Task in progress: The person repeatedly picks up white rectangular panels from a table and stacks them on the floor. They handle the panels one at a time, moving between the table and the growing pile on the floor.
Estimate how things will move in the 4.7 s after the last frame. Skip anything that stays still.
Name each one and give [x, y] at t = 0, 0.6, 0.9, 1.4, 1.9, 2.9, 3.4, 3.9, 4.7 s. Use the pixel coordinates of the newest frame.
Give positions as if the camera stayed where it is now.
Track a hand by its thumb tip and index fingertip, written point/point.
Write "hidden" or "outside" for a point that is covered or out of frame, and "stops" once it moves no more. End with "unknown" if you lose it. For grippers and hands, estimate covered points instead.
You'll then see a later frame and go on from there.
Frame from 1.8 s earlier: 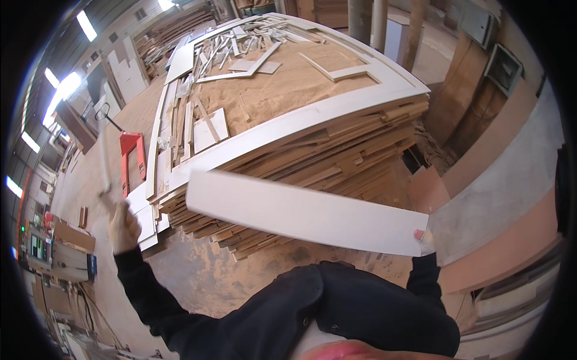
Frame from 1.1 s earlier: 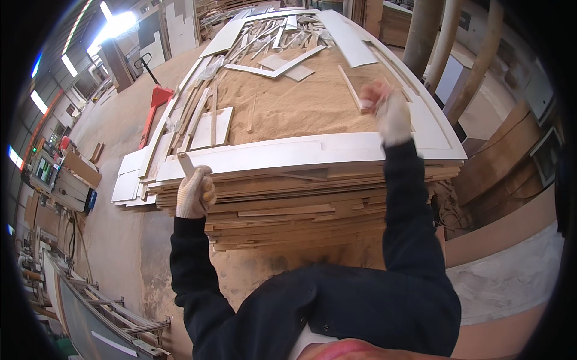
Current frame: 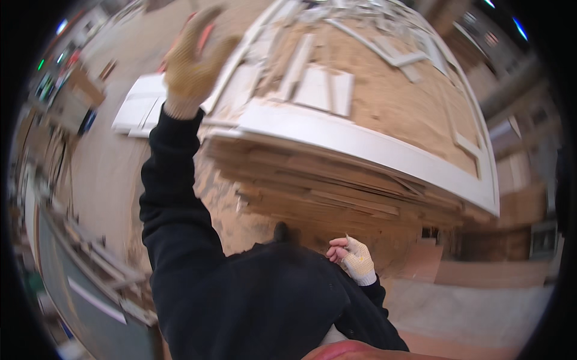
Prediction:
long thin white strip: hidden [236, 149] [236, 149] [236, 149] [246, 160] [216, 50] hidden hidden hidden
pale lavender-white strip: [96, 301] [96, 301] [96, 301] [96, 301] [96, 301] [96, 301] [96, 301] [106, 304] [74, 253]
left hand: [233, 42]/[216, 20] [197, 274]/[196, 275] [179, 253]/[181, 254] [161, 224]/[160, 225] [158, 195]/[159, 192] [151, 174]/[152, 175] [139, 205]/[140, 208] [116, 303]/[117, 312] [73, 242]/[75, 239]
right hand: [338, 248]/[332, 243] [202, 243]/[206, 245] [210, 220]/[210, 221] [226, 195]/[231, 194] [252, 194]/[257, 191] [189, 125]/[204, 114] [186, 55]/[194, 51] [130, 181]/[134, 175] [118, 199]/[121, 197]

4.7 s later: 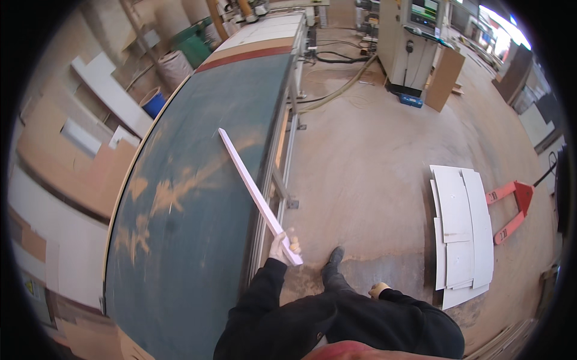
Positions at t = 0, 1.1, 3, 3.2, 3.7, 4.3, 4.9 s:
pale lavender-white strip: [255, 193] [279, 94] [281, 49] [279, 46] [264, 50] [263, 45] [268, 46]
yellow air blow gun with hose: hidden hidden outside [367, 10] [330, 34] [317, 24] [289, 23]
left hand: [282, 235]/[289, 234] [310, 105]/[306, 111] [309, 52]/[307, 55] [303, 48]/[301, 50] [286, 50]/[284, 54] [287, 48]/[281, 52] [301, 50]/[298, 51]
right hand: [370, 293]/[372, 293] [401, 183]/[401, 188] [399, 2]/[400, 2] [367, 11]/[364, 10] [330, 35]/[332, 36] [316, 24]/[318, 26] [288, 24]/[291, 26]

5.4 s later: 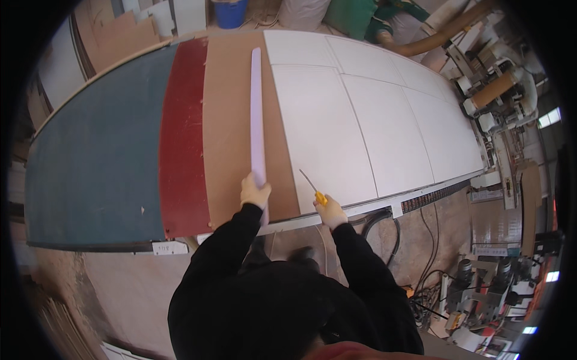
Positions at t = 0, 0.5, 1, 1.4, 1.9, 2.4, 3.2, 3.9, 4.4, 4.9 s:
pale lavender-white strip: [258, 130] [269, 118] [269, 118] [269, 118] hidden hidden hidden hidden hidden hidden
yellow air blow gun with hose: [321, 198] [293, 271] [275, 355] outside outside outside outside outside [121, 352] outside
left hand: [267, 183]/[251, 172] [243, 197]/[241, 187] [245, 263]/[252, 254] [252, 332]/[259, 326] [260, 358]/[256, 353] outside outside outside outside outside
right hand: [318, 204]/[323, 203] [288, 278]/[292, 272] [268, 355]/[272, 357] outside outside outside outside outside [121, 353]/[120, 351] outside

